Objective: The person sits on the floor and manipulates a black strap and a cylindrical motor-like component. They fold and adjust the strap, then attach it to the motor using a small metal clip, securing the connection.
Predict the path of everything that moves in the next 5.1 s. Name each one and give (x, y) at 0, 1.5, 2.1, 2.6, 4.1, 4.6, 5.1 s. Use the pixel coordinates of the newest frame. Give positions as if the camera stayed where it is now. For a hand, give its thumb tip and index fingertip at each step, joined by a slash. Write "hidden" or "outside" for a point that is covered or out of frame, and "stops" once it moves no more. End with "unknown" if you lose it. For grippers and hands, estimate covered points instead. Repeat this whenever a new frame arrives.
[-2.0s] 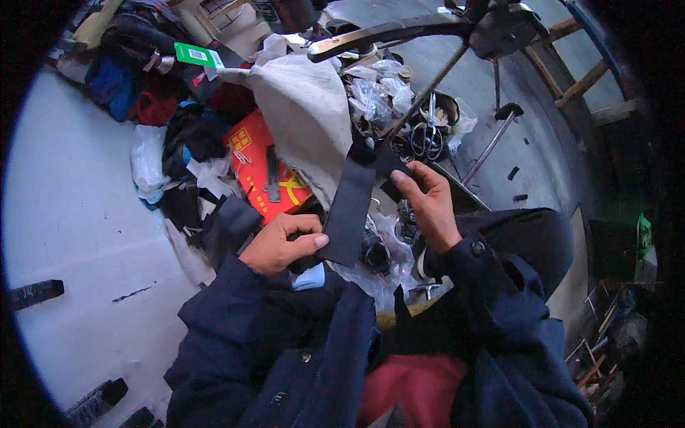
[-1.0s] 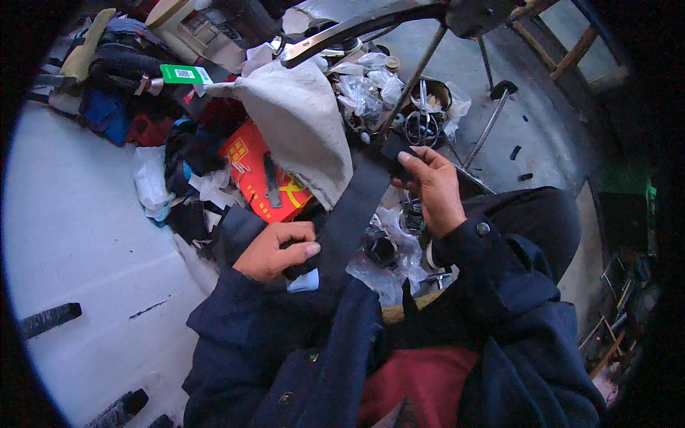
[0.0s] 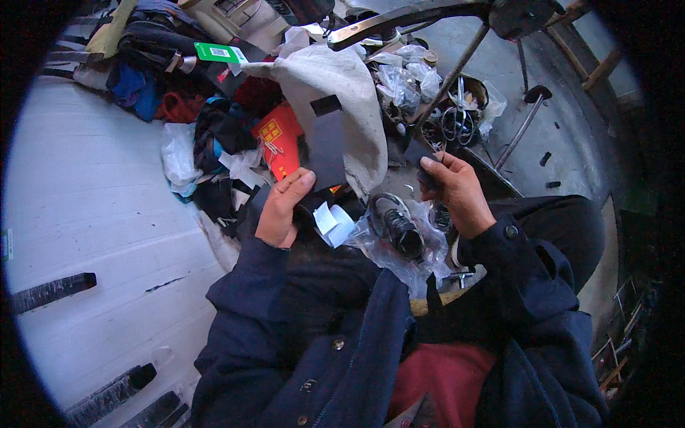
long flat black strip: (327, 144) (360, 157) (358, 151) (338, 148) (285, 177) stops
roll of black strap: hidden hidden hidden hidden (342, 217) (377, 218) (375, 219)
small roll of white tape: (334, 224) hidden hidden (325, 257) (391, 212) (417, 215) (421, 209)
left hand: (308, 177)/(319, 177) (356, 195)/(359, 201) (354, 199)/(352, 202) (334, 184)/(349, 200) (354, 215)/(350, 181) (398, 243)/(394, 194) (375, 230)/(381, 205)
right hand: (425, 159)/(425, 165) (380, 200)/(388, 190) (372, 190)/(368, 180) (363, 181)/(365, 165) (385, 238)/(386, 181) (405, 222)/(405, 201) (423, 203)/(408, 192)

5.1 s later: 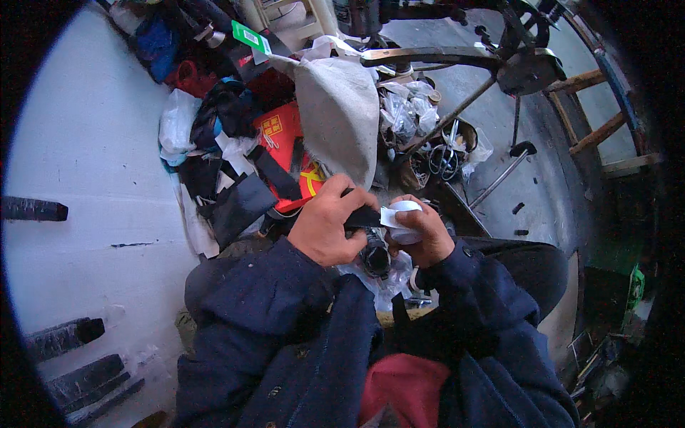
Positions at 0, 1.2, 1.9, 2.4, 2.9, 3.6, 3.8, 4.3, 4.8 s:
roll of black strap: (361, 218) (177, 154) (335, 170) (404, 197) (409, 187) (413, 211) (406, 208) (422, 183) (470, 162)
small roll of white tape: (404, 218) (279, 166) (286, 149) stops
left hand: (359, 229)/(369, 207) (183, 145)/(174, 132) (353, 158)/(354, 146) (387, 176)/(405, 164) (363, 174)/(371, 149) (401, 203)/(384, 181) (407, 205)/(393, 187) (403, 181)/(408, 178) (395, 218)/(395, 220)
right hand: (406, 214)/(392, 204) (277, 182)/(280, 156) (401, 189)/(400, 164) (411, 217)/(415, 179) (414, 213)/(421, 177) (405, 231)/(411, 186) (406, 232)/(406, 194) (421, 201)/(425, 190) (475, 168)/(468, 160)

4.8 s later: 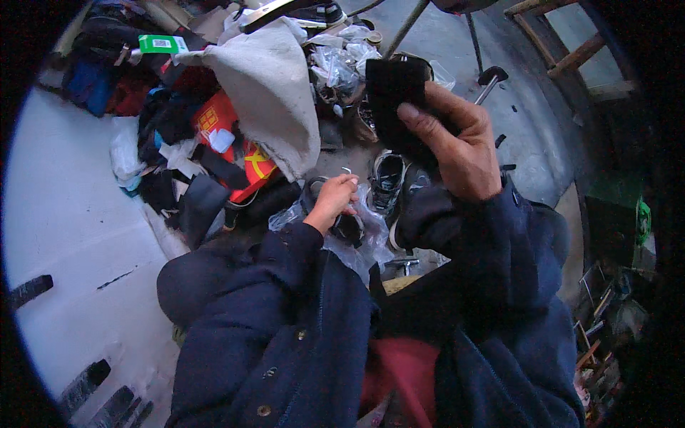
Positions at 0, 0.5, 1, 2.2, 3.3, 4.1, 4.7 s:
roll of black strap: (398, 105) (407, 155) (406, 166) (383, 230) (379, 221) stops
grey and black sneaker: (386, 182) (386, 182) (379, 173) (350, 185) (337, 199) (323, 183) (336, 178)
left hand: (355, 179)/(358, 180) (369, 173)/(371, 178) (378, 164)/(377, 162) (357, 208)/(364, 204) (349, 202)/(362, 199) (346, 213)/(344, 208) (346, 211)/(345, 206)
right hand: (405, 112)/(398, 103) (406, 150)/(408, 154) (411, 169)/(413, 162) (386, 231)/(381, 223) (387, 220)/(390, 210) (393, 223)/(393, 215) (392, 212)/(393, 208)

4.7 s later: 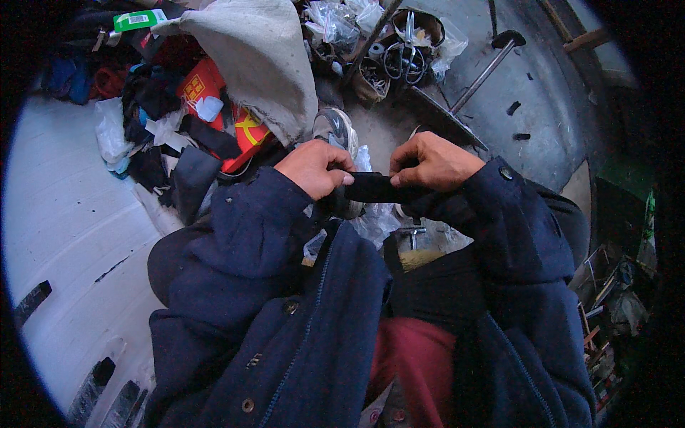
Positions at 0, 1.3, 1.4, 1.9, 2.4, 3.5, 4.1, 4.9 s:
roll of black strap: (381, 189) (385, 187) (393, 181) (390, 182) (401, 191) (399, 180) (411, 196) (391, 172)
grey and black sneaker: (335, 144) (329, 173) (336, 180) (335, 172) (336, 144) stops
left hand: (348, 180)/(346, 174) (347, 174)/(348, 171) (340, 165)/(341, 162) (363, 150)/(372, 139) (379, 176)/(375, 171) (367, 163)/(369, 157) (382, 195)/(386, 189) (363, 177)/(364, 171)
right hand: (399, 182)/(401, 177) (399, 178)/(398, 176) (402, 171)/(399, 172) (401, 173)/(397, 172) (395, 175)/(393, 174) (392, 145)/(382, 155) (390, 142)/(389, 175) (390, 94)/(358, 131)

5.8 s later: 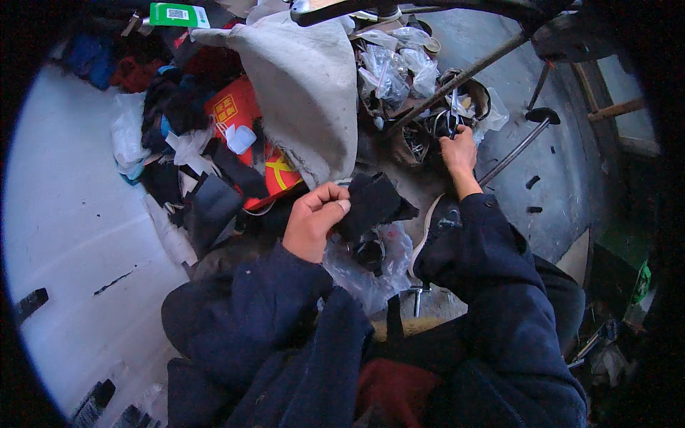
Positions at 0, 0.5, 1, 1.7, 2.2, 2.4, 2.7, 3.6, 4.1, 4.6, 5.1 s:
roll of black strap: (370, 201) (358, 185) (364, 197) (351, 185) (373, 208) (380, 211) (385, 216) (392, 220) (393, 222) (398, 221) (403, 211)
large metal scissors: (449, 120) (463, 170) (405, 248) (405, 279) (405, 289) (405, 287) (406, 282) (405, 278) (405, 278) (406, 274) (458, 223)
left hand: (344, 203)/(347, 201) (333, 180)/(335, 176) (342, 195)/(345, 196) (319, 187)/(321, 183) (344, 207)/(346, 204) (350, 212)/(353, 208) (355, 217)/(358, 213) (363, 222)/(365, 218) (364, 222)/(366, 218) (367, 226)/(371, 221) (366, 220)/(371, 217)
right hand: (445, 137)/(461, 127) (433, 183)/(440, 166) (361, 248)/(387, 235) (395, 290)/(396, 278) (399, 308)/(397, 294) (397, 304)/(396, 289) (396, 299)/(393, 284) (392, 296)/(398, 284) (386, 299)/(405, 287) (388, 292)/(407, 282) (435, 220)/(432, 228)

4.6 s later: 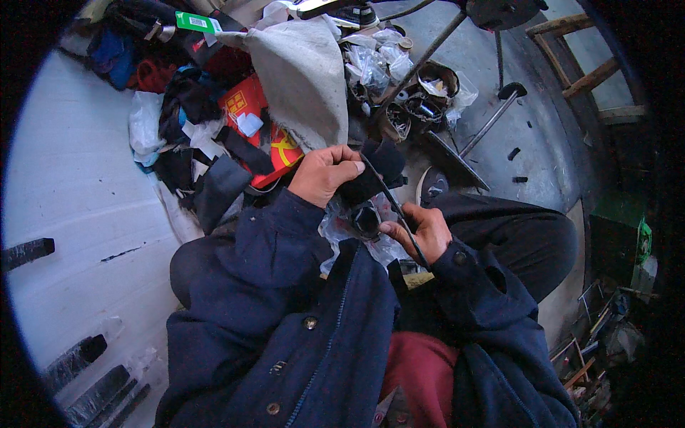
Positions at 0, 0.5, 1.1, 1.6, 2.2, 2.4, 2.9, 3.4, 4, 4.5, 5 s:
roll of black strap: (383, 162) (386, 150) (374, 149) (370, 140) (408, 183) (408, 173) (391, 172) (387, 169) (385, 173) (369, 191) (383, 193)
large metal scissors: (397, 210) (440, 174) (429, 109) (418, 106) stops
short piece of black strap: (359, 187) (357, 182) (355, 188) (351, 177) (384, 223) (364, 196) hidden hidden hidden hidden hidden
left hand: (357, 166)/(361, 165) (356, 159)/(361, 159) (352, 165)/(353, 168) (345, 155)/(348, 154) (385, 205)/(389, 199) (355, 181)/(362, 174) (396, 202)/(369, 154) (387, 200)/(372, 160) (385, 201)/(370, 165) (390, 220)/(386, 187) (390, 212)/(379, 165)
right hand: (383, 226)/(400, 224) (418, 173)/(418, 183) (422, 119)/(434, 120) (378, 95)/(353, 119) (399, 202)/(386, 167) (411, 165)/(396, 145) (408, 154)/(386, 147) (406, 174)/(395, 145) (438, 144)/(424, 131) (390, 190)/(378, 168) (385, 187)/(382, 163)

